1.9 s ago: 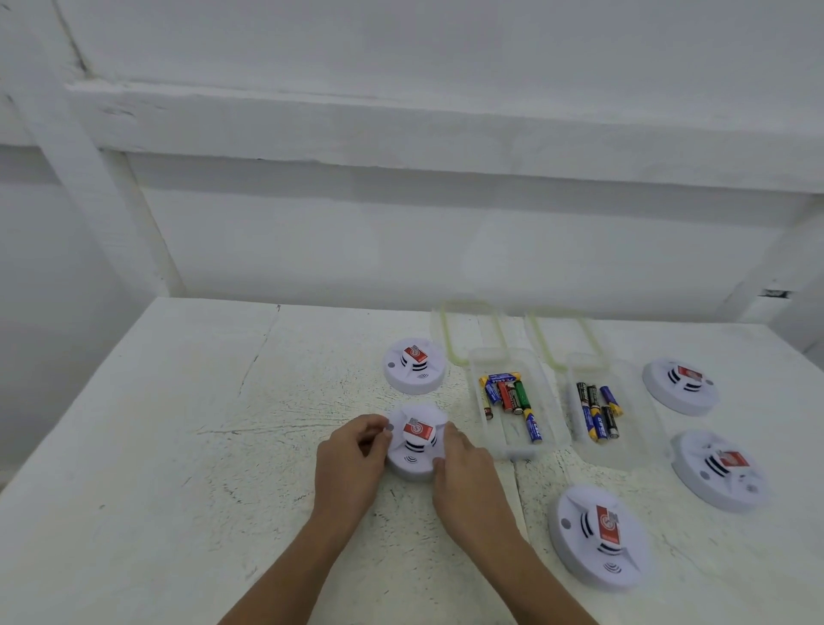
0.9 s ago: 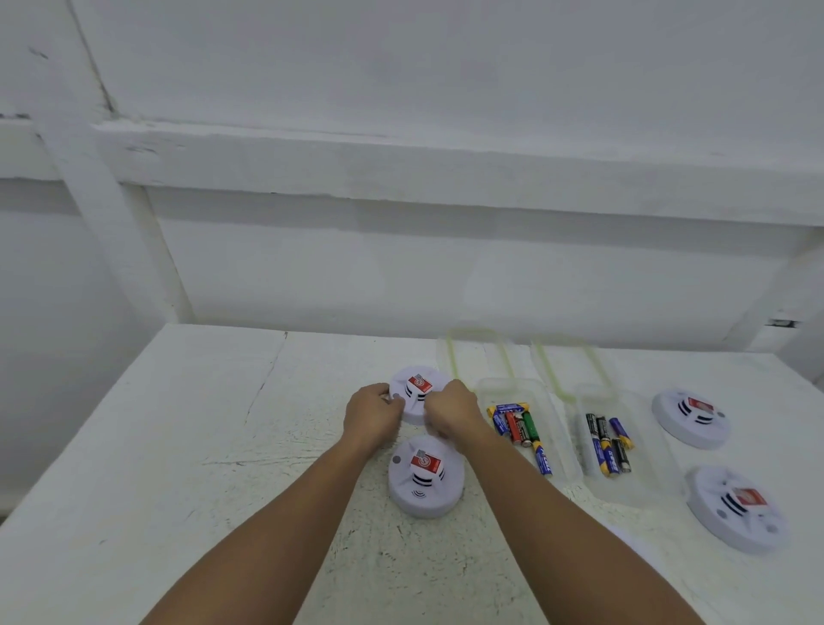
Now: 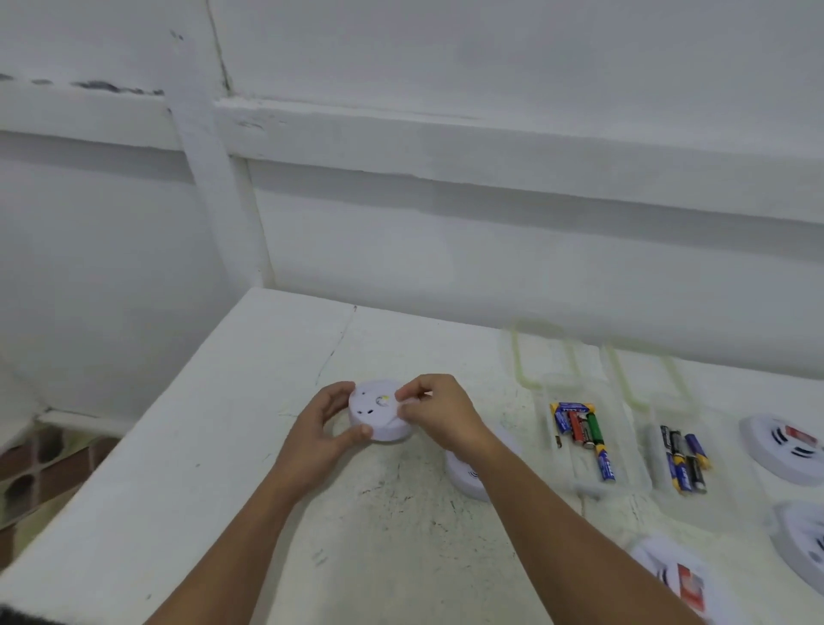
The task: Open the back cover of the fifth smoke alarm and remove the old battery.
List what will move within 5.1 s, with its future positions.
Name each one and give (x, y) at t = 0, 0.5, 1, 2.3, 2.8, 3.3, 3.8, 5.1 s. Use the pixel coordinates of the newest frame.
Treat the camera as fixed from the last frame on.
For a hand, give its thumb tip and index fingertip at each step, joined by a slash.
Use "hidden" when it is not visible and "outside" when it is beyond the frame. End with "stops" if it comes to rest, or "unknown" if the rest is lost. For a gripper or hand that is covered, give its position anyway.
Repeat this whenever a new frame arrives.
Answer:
white round smoke alarm: (381, 410) (365, 413) (363, 403) (372, 398) (368, 398) (367, 397) (367, 399) (554, 429)
white plastic back cover plate: (381, 403) (367, 408) (367, 403) (452, 378) (466, 387) stops
blue and yellow battery: hidden hidden hidden (358, 399) (357, 398) (358, 398) (361, 399) (528, 432)
left hand: (376, 432)/(360, 390) (388, 450)/(356, 372) (385, 436)/(382, 380) (389, 437)/(377, 376) (391, 433)/(382, 379) (391, 430)/(379, 377) (390, 434)/(380, 375) (577, 489)/(542, 391)
right hand: (404, 409)/(393, 400) (378, 422)/(374, 402) (383, 406)/(379, 407) (459, 386)/(452, 365) (378, 373)/(374, 378) (375, 378)/(375, 382) (367, 373)/(375, 377) (707, 480)/(711, 473)

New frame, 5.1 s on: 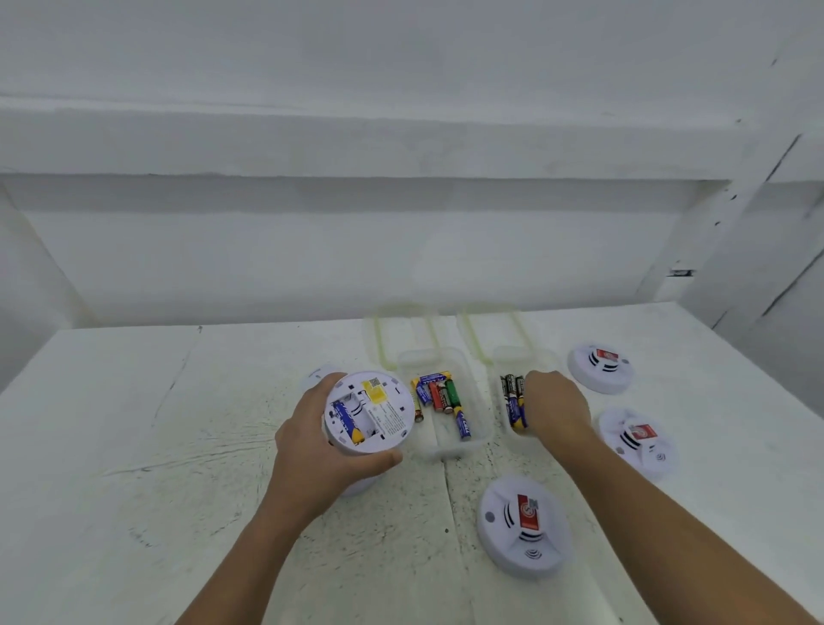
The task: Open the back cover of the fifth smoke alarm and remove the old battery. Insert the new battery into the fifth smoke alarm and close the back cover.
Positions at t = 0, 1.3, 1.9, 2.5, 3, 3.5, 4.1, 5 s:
white round smoke alarm: (368, 412) (394, 450) (410, 446) (413, 436) (403, 430) (386, 427) (347, 427) (343, 434)
blue and yellow battery: (348, 421) (373, 452) (390, 450) (480, 385) (513, 409) (543, 430) stops
left hand: (406, 462)/(364, 376) (417, 492)/(401, 417) (428, 493)/(412, 415) (443, 484)/(410, 407) (435, 473)/(397, 399) (422, 473)/(375, 396) (386, 471)/(342, 397) (383, 479)/(331, 397)
right hand: (539, 413)/(537, 407) (384, 462)/(392, 467) (404, 458)/(386, 450) (489, 399)/(479, 384) (557, 419)/(550, 420) (512, 378)/(504, 382) (437, 386)/(431, 398) (436, 400)/(431, 385)

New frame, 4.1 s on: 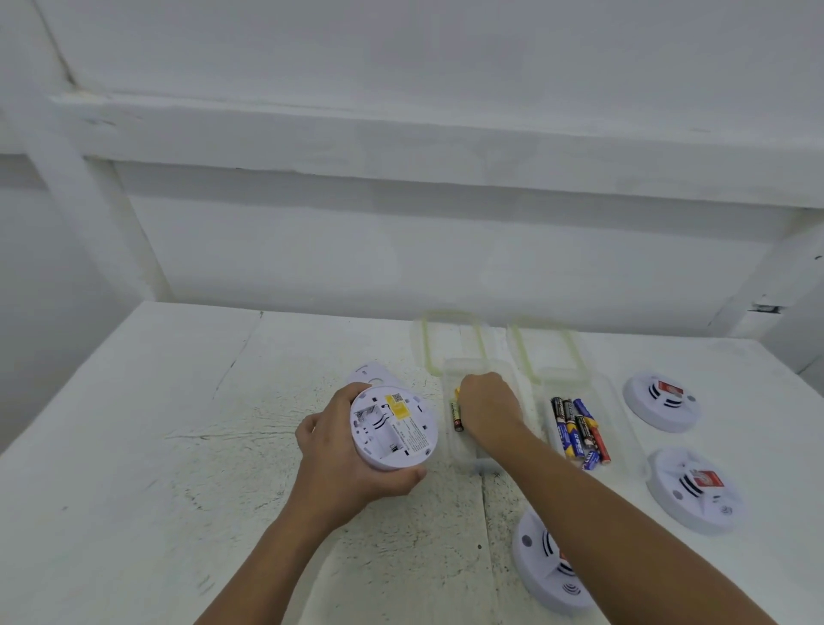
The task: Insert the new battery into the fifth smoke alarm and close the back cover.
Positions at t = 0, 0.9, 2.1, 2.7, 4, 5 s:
white round smoke alarm: (393, 427) (388, 432) (407, 431) (407, 432) (402, 406) (386, 416)
black battery: hidden hidden (406, 430) (396, 444) (388, 411) (365, 421)
left hand: (427, 476)/(390, 396) (423, 483)/(379, 394) (437, 480)/(411, 391) (441, 483)/(411, 400) (436, 450)/(405, 369) (418, 463)/(381, 375)
right hand: (481, 398)/(474, 409) (480, 411)/(476, 396) (403, 440)/(398, 419) (409, 452)/(400, 438) (406, 419)/(388, 400) (481, 410)/(475, 399)

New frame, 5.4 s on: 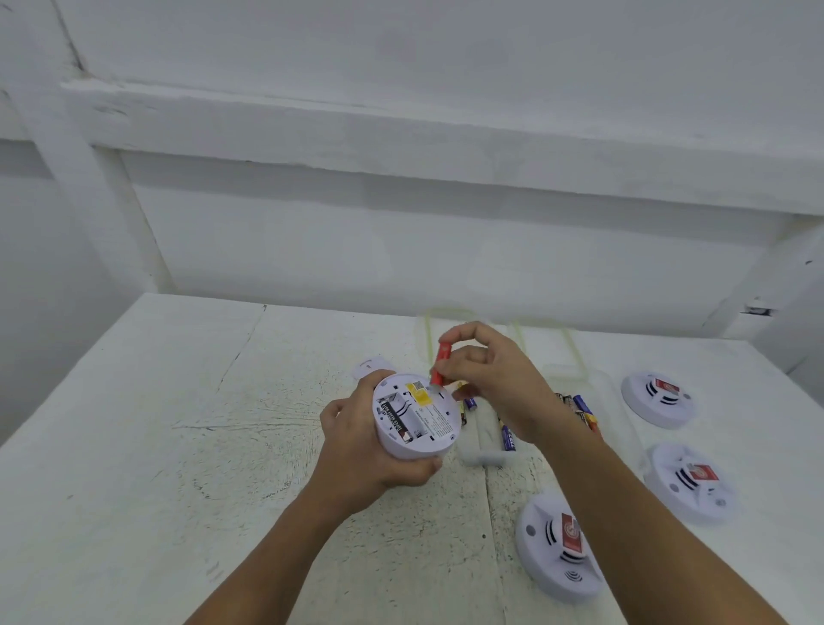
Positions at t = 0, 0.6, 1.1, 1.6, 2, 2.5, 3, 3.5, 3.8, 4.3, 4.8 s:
white round smoke alarm: (416, 415) (421, 422) (432, 429) (441, 430) (439, 427) (357, 405) (300, 399) stops
white plastic back cover plate: (373, 369) (373, 369) (373, 369) (373, 369) (373, 369) (357, 368) (345, 367) (325, 351) (270, 378) (272, 388) (268, 386)
black battery: (395, 420) (400, 427) (412, 433) (420, 437) (418, 434) (336, 412) (280, 405) (279, 403) (273, 406) hidden hidden
red battery: (440, 363) (414, 413) (425, 428) (432, 432) (430, 429) (349, 409) (290, 401) (290, 399) (285, 409) hidden hidden
left hand: (447, 463)/(416, 375) (451, 468)/(422, 384) (466, 482)/(439, 390) (472, 484)/(446, 396) (465, 482)/(439, 390) (383, 451)/(354, 368) (317, 426)/(293, 372) (312, 430)/(298, 370) (308, 431)/(299, 376) (316, 430)/(298, 369) (312, 428)/(301, 366)
right hand: (436, 366)/(439, 347) (406, 419)/(409, 392) (417, 410)/(422, 407) (420, 418)/(414, 393) (416, 417)/(420, 394) (346, 389)/(346, 377) (369, 383)/(372, 371) (349, 371)/(363, 373) (303, 402)/(306, 391) (313, 405)/(295, 387) (293, 408)/(282, 374)

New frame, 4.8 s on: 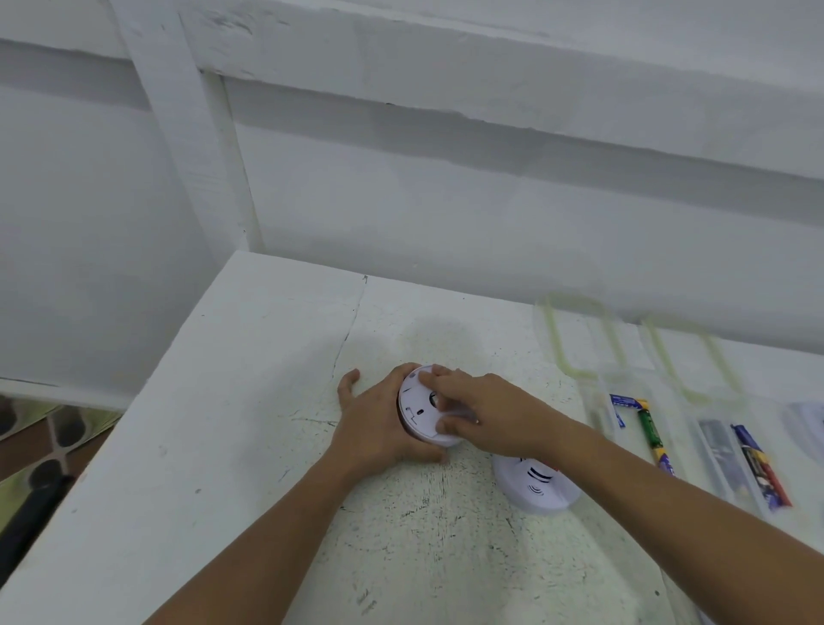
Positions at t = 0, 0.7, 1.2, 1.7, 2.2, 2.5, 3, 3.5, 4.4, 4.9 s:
white round smoke alarm: (434, 406) (432, 405) (438, 403) (439, 371) (436, 379) (433, 383) (432, 377) stops
left hand: (461, 446)/(435, 364) (460, 445)/(439, 369) (458, 442)/(432, 368) (397, 360)/(422, 378) (409, 395)/(418, 376) (408, 396)/(421, 377) (398, 382)/(410, 357) (396, 384)/(406, 349) (402, 387)/(397, 342) (400, 388)/(396, 343)
right hand: (437, 419)/(417, 373) (434, 413)/(409, 388) (463, 415)/(423, 382) (454, 372)/(446, 343) (459, 368)/(445, 356) (454, 370)/(442, 369) (454, 368)/(442, 366) (456, 368)/(445, 367) stops

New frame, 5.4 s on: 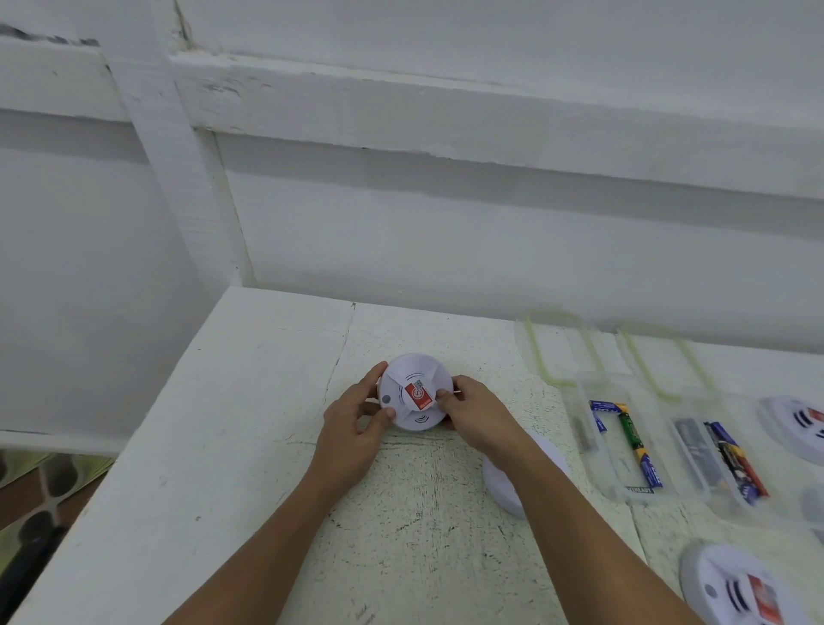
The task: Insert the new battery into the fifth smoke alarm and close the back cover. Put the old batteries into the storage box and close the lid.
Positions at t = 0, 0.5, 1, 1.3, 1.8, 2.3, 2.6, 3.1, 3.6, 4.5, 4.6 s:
white round smoke alarm: (416, 392) (416, 391) (414, 392) (415, 391) (467, 365) (505, 380) (496, 389) (492, 395) stops
clear lid with green rim: (561, 349) (561, 349) (561, 349) (561, 349) (561, 349) (561, 349) (561, 349) (561, 349) (578, 343) (635, 304) (647, 319)
left hand: (390, 406)/(383, 363) (390, 406)/(382, 363) (391, 406)/(383, 362) (390, 406)/(383, 362) (438, 374)/(442, 333) (481, 385)/(497, 357) (477, 385)/(485, 383) (507, 352)/(494, 363) (536, 347)/(535, 340) (587, 302)/(584, 289) (589, 322)/(585, 306)
right hand: (438, 386)/(433, 392) (438, 387)/(434, 392) (439, 387)/(435, 390) (438, 386)/(435, 391) (492, 371)/(490, 361) (537, 383)/(531, 383) (532, 393)/(522, 397) (572, 341)/(562, 345) (627, 352)/(630, 344) (698, 322)/(688, 313) (717, 326)/(708, 328)

